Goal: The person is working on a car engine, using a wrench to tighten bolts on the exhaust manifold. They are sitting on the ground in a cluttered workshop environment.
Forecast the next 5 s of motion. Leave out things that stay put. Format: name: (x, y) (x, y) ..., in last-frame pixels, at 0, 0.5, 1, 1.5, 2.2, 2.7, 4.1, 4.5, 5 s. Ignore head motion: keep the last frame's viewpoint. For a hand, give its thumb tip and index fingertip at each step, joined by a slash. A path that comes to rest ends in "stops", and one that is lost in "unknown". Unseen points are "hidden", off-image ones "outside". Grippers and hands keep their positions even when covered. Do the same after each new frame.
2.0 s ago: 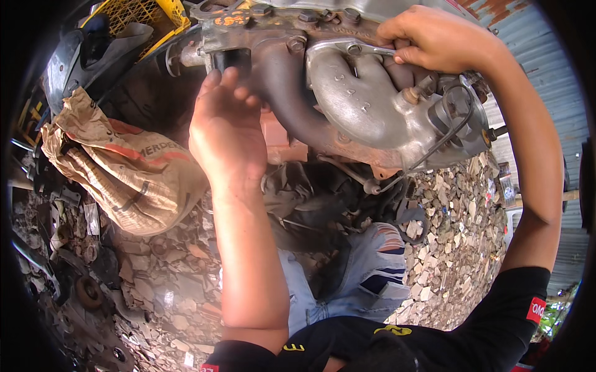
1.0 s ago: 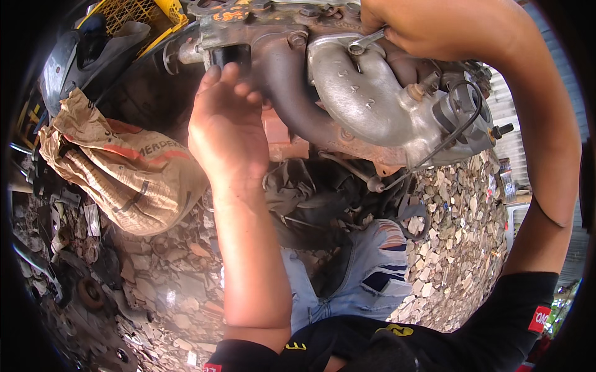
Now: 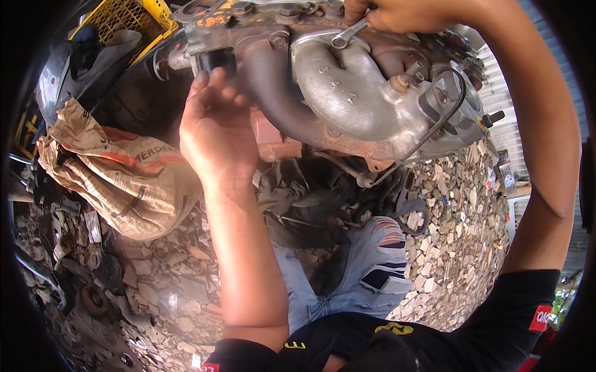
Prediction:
silver metal wrench: (356, 29) (368, 46) (364, 31) (358, 30) (380, 54) (357, 30) (365, 33) (367, 41) (371, 27)
left hand: (201, 90)/(200, 74) (200, 91)/(200, 73) (202, 89)/(202, 73) (201, 86)/(206, 70) (197, 92)/(196, 74) (201, 86)/(206, 71) (189, 95)/(201, 74) (183, 94)/(199, 71) (202, 88)/(191, 81)
right hand: (407, 42)/(389, 25) (395, 52)/(395, 43) (412, 28)/(408, 32) (414, 29)/(417, 30) (402, 66)/(405, 57) (396, 30)/(399, 27) (401, 41)/(401, 45) (396, 49)/(397, 45) (406, 22)/(378, 18)

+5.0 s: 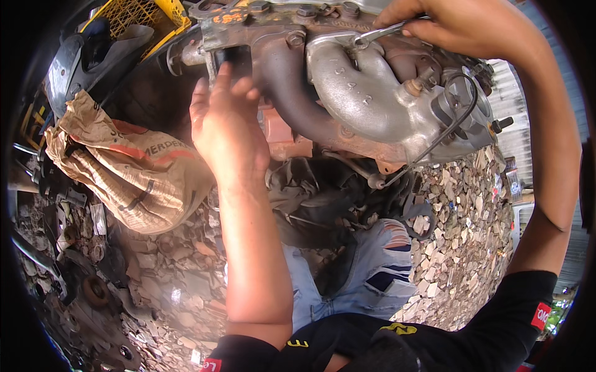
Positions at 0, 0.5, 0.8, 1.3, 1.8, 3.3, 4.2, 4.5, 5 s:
silver metal wrench: (386, 31) (372, 35) (375, 33) (375, 35) (379, 45) (372, 30) (382, 35) (381, 42) (388, 48)
left hand: (215, 84)/(205, 77) (205, 76)/(212, 73) (206, 76)/(212, 73) (212, 76)/(215, 72) (206, 78)/(209, 75) (216, 77)/(223, 68) (217, 75)/(221, 73) (210, 77)/(212, 73) (217, 75)/(216, 71)
right hand: (420, 27)/(393, 22) (424, 32)/(407, 30) (416, 29)/(402, 30) (411, 28)/(401, 32) (410, 56)/(405, 58) (420, 28)/(405, 29) (403, 38)/(397, 35) (409, 52)/(413, 47) (409, 53)/(405, 49)

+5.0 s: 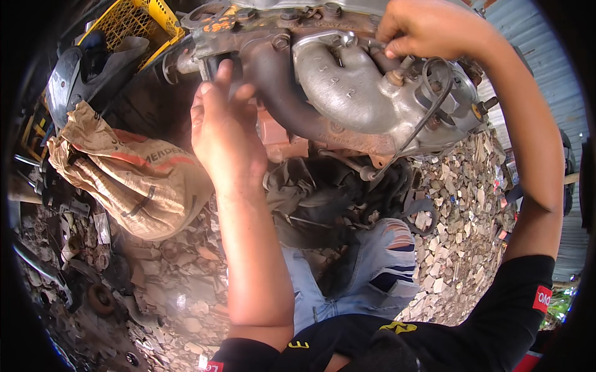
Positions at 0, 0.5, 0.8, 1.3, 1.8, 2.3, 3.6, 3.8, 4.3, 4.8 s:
silver metal wrench: (372, 44) (355, 33) (353, 29) (356, 29) (364, 44) (361, 27) (352, 28) (353, 28) (364, 34) (365, 36)
left hand: (210, 81)/(209, 77) (208, 84)/(215, 73) (212, 78)/(215, 75) (211, 80)/(215, 76) (200, 85)/(208, 77) (206, 85)/(214, 73) (212, 82)/(222, 72) (212, 83)/(221, 73) (208, 82)/(218, 72) (197, 88)/(207, 77)
right hand: (392, 47)/(389, 44) (403, 20)/(407, 21) (402, 18)/(404, 18) (384, 33)/(381, 35) (384, 56)/(390, 48) (398, 24)/(396, 28) (411, 48)/(405, 26) (392, 26)/(392, 21) (402, 29)/(398, 29) (401, 34)/(403, 34)

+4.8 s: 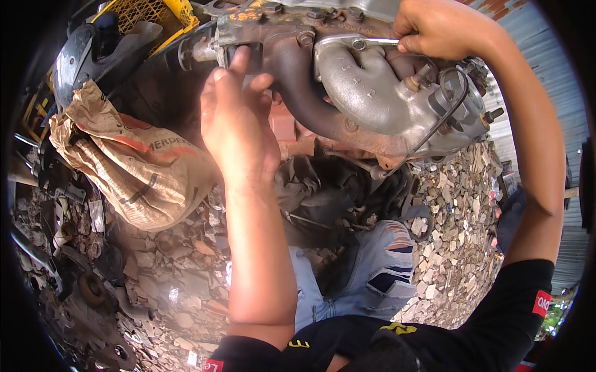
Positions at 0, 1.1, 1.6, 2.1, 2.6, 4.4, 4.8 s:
silver metal wrench: (384, 42) (375, 32) (378, 33) (386, 41) (384, 43) (374, 36) (382, 32)
left hand: (216, 74)/(226, 66) (230, 71)/(238, 63) (233, 71)/(242, 60) (232, 70)/(243, 63) (237, 66)/(241, 65) stops
right hand: (418, 43)/(419, 43) (403, 23)/(403, 24) (406, 29)/(404, 34) (403, 44)/(394, 45) (417, 59)/(421, 52) (406, 20)/(408, 21) (408, 24)/(396, 25)

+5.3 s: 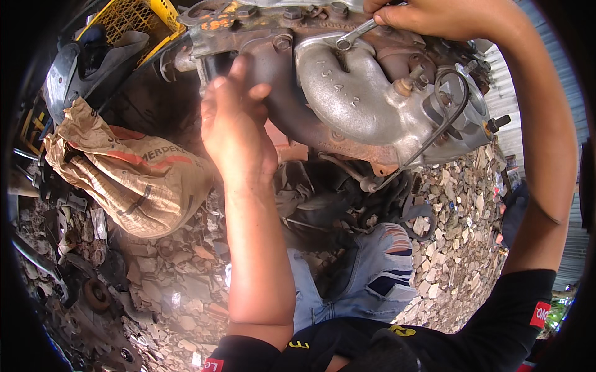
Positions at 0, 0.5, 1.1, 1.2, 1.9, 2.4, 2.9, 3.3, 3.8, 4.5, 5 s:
silver metal wrench: (365, 28) (370, 30) (377, 34) (379, 34) (380, 50) (377, 41) (373, 28) (367, 25) (369, 27) (376, 31) (381, 29)
right hand: (404, 17)/(390, 17) (404, 22)/(397, 23) (419, 30)/(407, 29) (427, 26)/(418, 25) (412, 65)/(415, 59) (408, 58)/(406, 48) (405, 17)/(413, 25) (398, 15)/(402, 14) (403, 18)/(411, 24) (411, 25)/(404, 27) (434, 32)/(430, 31)

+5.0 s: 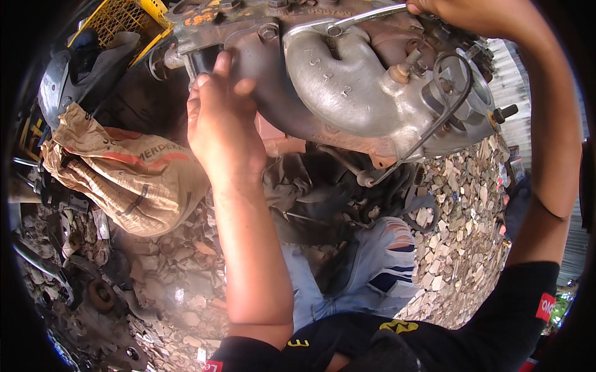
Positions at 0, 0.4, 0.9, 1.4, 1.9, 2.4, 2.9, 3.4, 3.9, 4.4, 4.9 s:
silver metal wrench: (374, 14) (376, 32) (375, 39) outside (353, 8) (353, 9) (363, 12) (365, 13) (363, 15) (374, 24) (374, 41)
right hand: (431, 16)/(427, 15) (428, 39)/(431, 35) (414, 47)/(418, 42) (421, 10)/(423, 8) outside outside outside outside (403, 2)/(412, 6) (424, 23)/(421, 27) (400, 39)/(404, 36)

